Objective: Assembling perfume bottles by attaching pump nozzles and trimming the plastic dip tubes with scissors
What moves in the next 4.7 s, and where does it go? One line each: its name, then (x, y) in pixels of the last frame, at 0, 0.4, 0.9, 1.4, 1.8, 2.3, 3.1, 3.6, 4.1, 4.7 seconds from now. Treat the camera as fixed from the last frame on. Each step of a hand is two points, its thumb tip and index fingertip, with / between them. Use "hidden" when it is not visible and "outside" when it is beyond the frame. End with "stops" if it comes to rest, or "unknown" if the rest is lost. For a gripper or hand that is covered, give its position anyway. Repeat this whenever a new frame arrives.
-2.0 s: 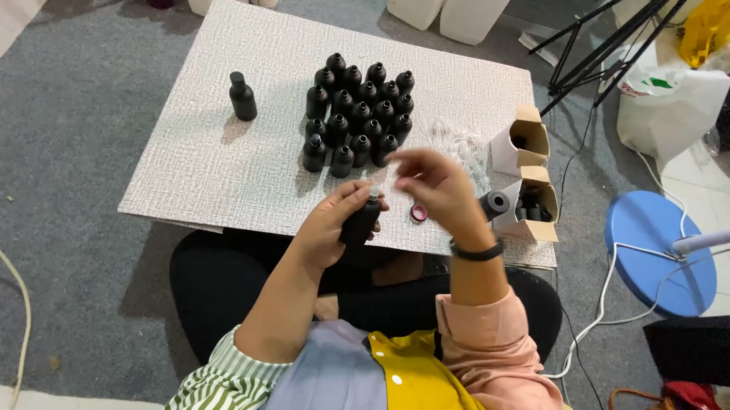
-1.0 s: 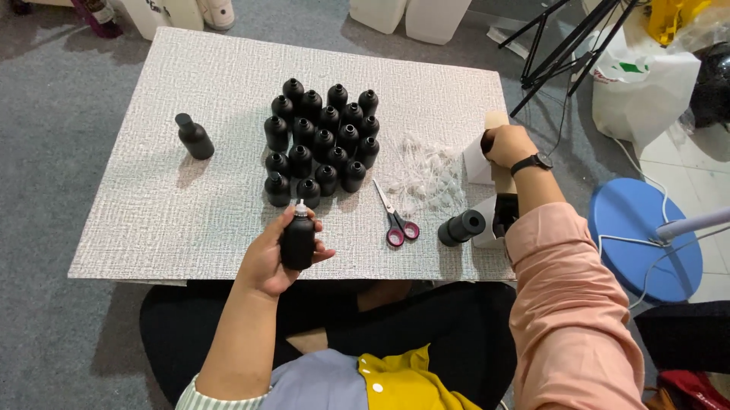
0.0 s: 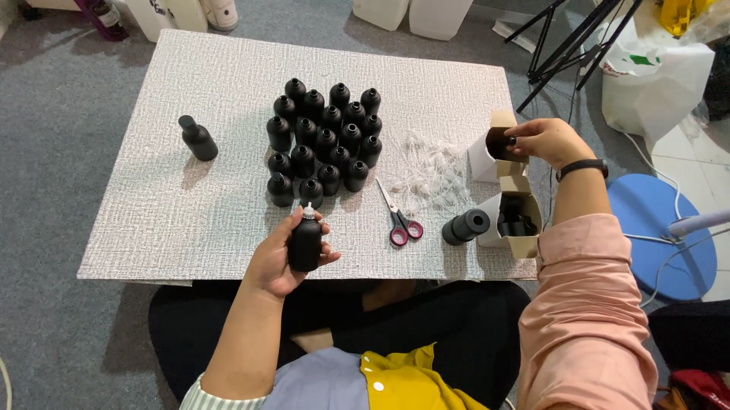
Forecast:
black perfume bottle with pump: (303, 244) (311, 241) (316, 238) (332, 221) (330, 218) (324, 230) (327, 216) (337, 221) (345, 213) (351, 213)
black pump collar ring: (510, 141) (512, 138) (501, 136) (408, 183) (366, 204) (352, 208) (354, 224) (354, 217) (354, 211) (359, 212)
small black spray button: hidden hidden hidden hidden hidden hidden hidden (364, 208) (409, 189) (520, 133)
left hand: (297, 204)/(316, 216) (307, 207)/(322, 212) (306, 204)/(324, 210) (303, 176)/(335, 192) (371, 220)/(340, 204) (343, 205)/(326, 204) (350, 223)/(336, 207) (350, 226)/(339, 213) (355, 220)/(348, 205) (357, 220)/(354, 201)
right hand: (519, 143)/(512, 130) (521, 139)/(513, 126) (514, 126)/(505, 116) (422, 186)/(404, 160) (376, 215)/(378, 199) (385, 215)/(366, 212) (356, 212)/(349, 206) (356, 217)/(362, 206) (405, 195)/(396, 174) (526, 133)/(521, 127)

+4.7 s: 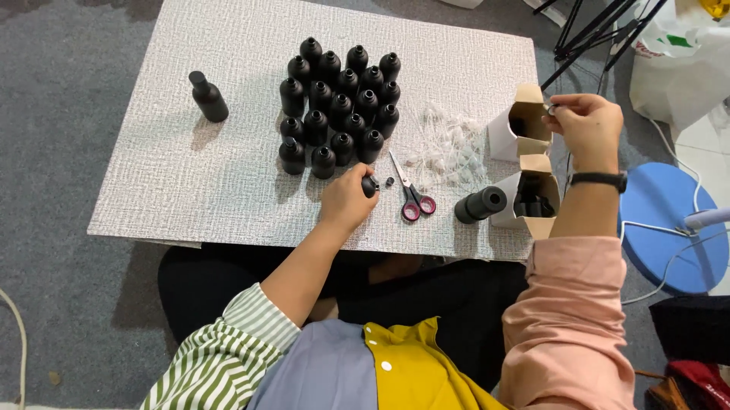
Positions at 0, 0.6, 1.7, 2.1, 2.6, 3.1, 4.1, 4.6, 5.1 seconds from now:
black perfume bottle with pump: (367, 187) (360, 184) (324, 213) (320, 218) (315, 223) (310, 227) (347, 227) (345, 234) (341, 237)
black pump collar ring: (375, 187) (375, 189) (375, 191) (375, 191) (371, 193) (365, 172) (397, 185) (384, 196) (375, 212)
left hand: (373, 195)/(370, 175) (375, 191)/(364, 175) (344, 192)/(333, 191) (315, 183)/(328, 193) (310, 191)/(322, 197) (321, 227)/(321, 194) (356, 233)/(354, 197) (361, 238)/(359, 209) (358, 237)/(357, 209)
right hand: (558, 110)/(555, 103) (475, 135)/(470, 126) (382, 182)/(382, 175) (382, 182)/(384, 182) (368, 200)/(369, 190) (372, 179)/(366, 163) (412, 181)/(404, 185) (392, 200)/(388, 186) (381, 210)/(377, 203)

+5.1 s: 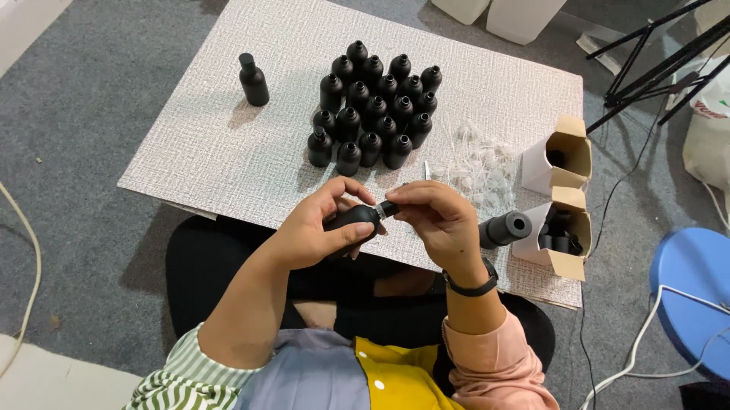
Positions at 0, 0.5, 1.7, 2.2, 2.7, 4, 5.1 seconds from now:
black perfume bottle with pump: (351, 225) (352, 230) (357, 226) (359, 216) (355, 213) (369, 200) (362, 204)
black pump collar ring: (389, 208) (389, 217) (392, 220) (395, 205) (387, 185) (416, 202) (411, 210)
black cylindrical pressing tool: (503, 230) (503, 230) (503, 230) (503, 230) (496, 229) (426, 237) (424, 245)
left hand: (368, 227)/(372, 202) (369, 226)/(369, 203) (381, 238)/(370, 208) (375, 228)/(372, 195) (361, 236)/(369, 190) (376, 209)/(372, 177) (381, 209)/(366, 188)
right hand: (395, 208)/(392, 199) (392, 214)/(392, 207) (396, 217)/(395, 214) (400, 216)/(398, 184) (489, 221)/(507, 189) (412, 215)/(421, 187) (402, 236)/(412, 182)

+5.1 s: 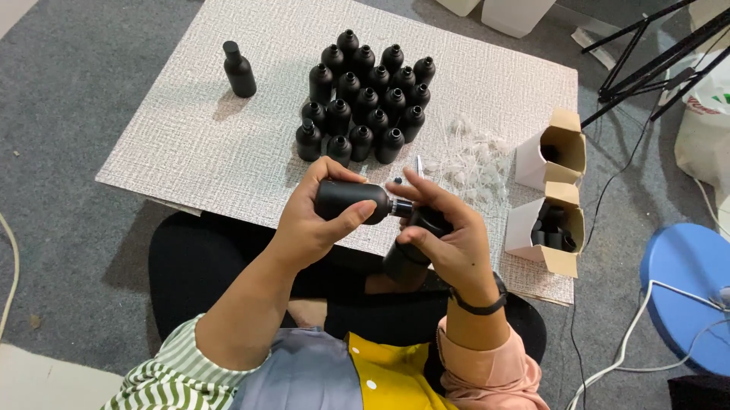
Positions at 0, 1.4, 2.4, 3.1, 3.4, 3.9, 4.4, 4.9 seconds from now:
black perfume bottle with pump: (351, 202) (332, 185) (342, 189) (348, 193) (348, 193) (354, 196) (342, 186) (359, 149)
black cylindrical pressing tool: (415, 244) (419, 195) (367, 226) (365, 237) (362, 241) (370, 266) (377, 254) (368, 224)
left hand: (371, 207)/(355, 185) (351, 188)/(337, 165) (328, 131)/(331, 166) (369, 136)/(362, 176) (376, 139)/(366, 179) (383, 148)/(361, 172) (344, 147)/(351, 138) (365, 113)/(358, 93)
right hand: (392, 236)/(403, 179) (425, 218)/(444, 175) (344, 243)/(364, 211) (338, 256)/(352, 231) (339, 276)/(346, 255) (365, 292)/(347, 268) (390, 270)/(349, 245) (379, 223)/(359, 194)

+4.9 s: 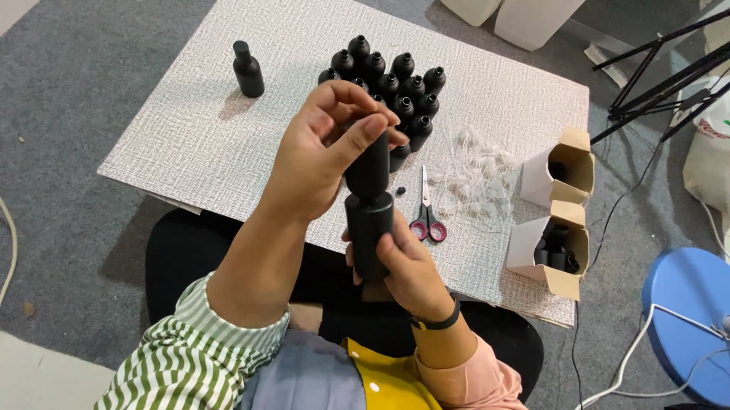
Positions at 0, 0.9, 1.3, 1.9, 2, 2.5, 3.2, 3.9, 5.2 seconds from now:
black perfume bottle with pump: (366, 163) (365, 181) (383, 189) (383, 196) (384, 197) (365, 206) (375, 147) (371, 165) (381, 196)
black cylindrical pressing tool: (371, 237) (379, 233) (392, 249) (392, 266) (392, 269) (385, 270) (381, 227) (391, 231) (389, 268)
left hand: (375, 128)/(369, 106) (379, 105)/(376, 149) (407, 119)/(395, 148) (415, 137)/(400, 162) (416, 139)/(398, 163) (379, 147)/(368, 177) (337, 81)/(388, 117) (366, 93)/(384, 136) (411, 124)/(391, 168)
right hand: (382, 236)/(363, 204) (361, 248)/(372, 216) (390, 263)/(384, 231) (424, 256)/(359, 251) (431, 255)/(360, 257) (427, 252)/(354, 264) (395, 241)/(372, 202) (368, 255)/(404, 201) (427, 260)/(359, 254)

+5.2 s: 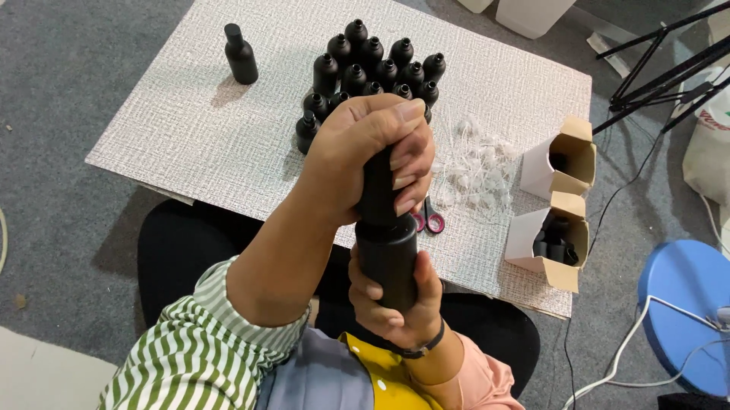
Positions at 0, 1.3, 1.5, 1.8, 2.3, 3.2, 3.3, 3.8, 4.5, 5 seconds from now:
black perfume bottle with pump: (380, 188) (405, 245) (405, 247) (405, 240) (395, 217) (371, 224) (374, 227) (366, 211) (356, 213) (360, 221)
black pump collar ring: hidden hidden hidden hidden (421, 202) (407, 202) (410, 207) (386, 184) (385, 190) (393, 202)
small black spray button: hidden (402, 179) (402, 179) (402, 179) (402, 179) (402, 179) (402, 179) (402, 179) (416, 187) (418, 196)
black cylindrical pressing tool: (388, 262) (472, 199) (465, 197) (459, 198) (480, 183) (493, 223) stops
left hand: (412, 112)/(391, 158) (417, 228)/(415, 243) (421, 242)/(412, 245) (424, 252)/(405, 238) (410, 240)/(392, 207) (380, 205)/(387, 229) (384, 209)/(389, 233) (376, 205)/(380, 191) (366, 206)/(377, 199) (369, 220)/(382, 205)
right hand: (426, 254)/(356, 248) (497, 180)/(477, 170) (482, 177)/(464, 170) (476, 173)/(460, 174) (530, 167)/(494, 160) (461, 206)/(474, 171) (419, 221)/(416, 175) (415, 173)/(421, 155) (423, 190)/(417, 176) (428, 198)/(422, 182)

